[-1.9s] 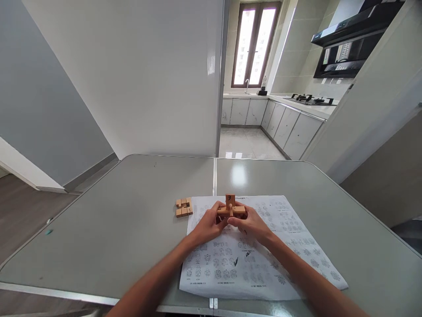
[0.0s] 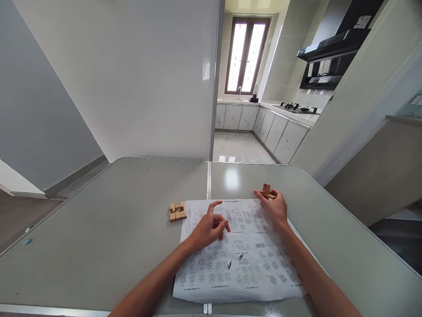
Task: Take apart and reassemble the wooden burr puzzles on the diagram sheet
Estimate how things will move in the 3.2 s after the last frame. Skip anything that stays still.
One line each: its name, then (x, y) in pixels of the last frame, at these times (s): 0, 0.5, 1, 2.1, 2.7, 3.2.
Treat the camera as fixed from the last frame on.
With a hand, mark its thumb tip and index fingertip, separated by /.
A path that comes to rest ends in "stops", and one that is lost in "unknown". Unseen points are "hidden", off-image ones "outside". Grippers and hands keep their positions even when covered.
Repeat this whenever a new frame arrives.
notched wooden puzzle piece: (172, 212) (172, 212) (172, 212) (219, 224) (215, 226) (211, 214)
notched wooden puzzle piece: (178, 211) (178, 211) hidden (222, 223) stops
notched wooden puzzle piece: (183, 210) (183, 210) hidden (227, 223) (228, 225) (234, 207)
left hand: (229, 222)/(224, 205) (229, 221)/(226, 207) (203, 208)/(203, 199) (237, 238)/(227, 217) (218, 239)/(216, 215) (220, 226)/(214, 204)

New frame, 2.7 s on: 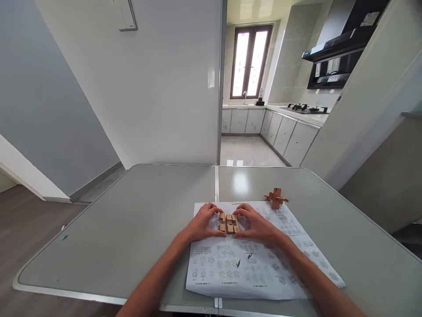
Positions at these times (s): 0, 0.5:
notched wooden puzzle piece: (223, 224) (220, 213)
notched wooden puzzle piece: (235, 224) (240, 207)
left hand: (227, 238)/(225, 215) (228, 225)/(222, 205)
right hand: (236, 236)/(233, 217) (246, 206)/(236, 206)

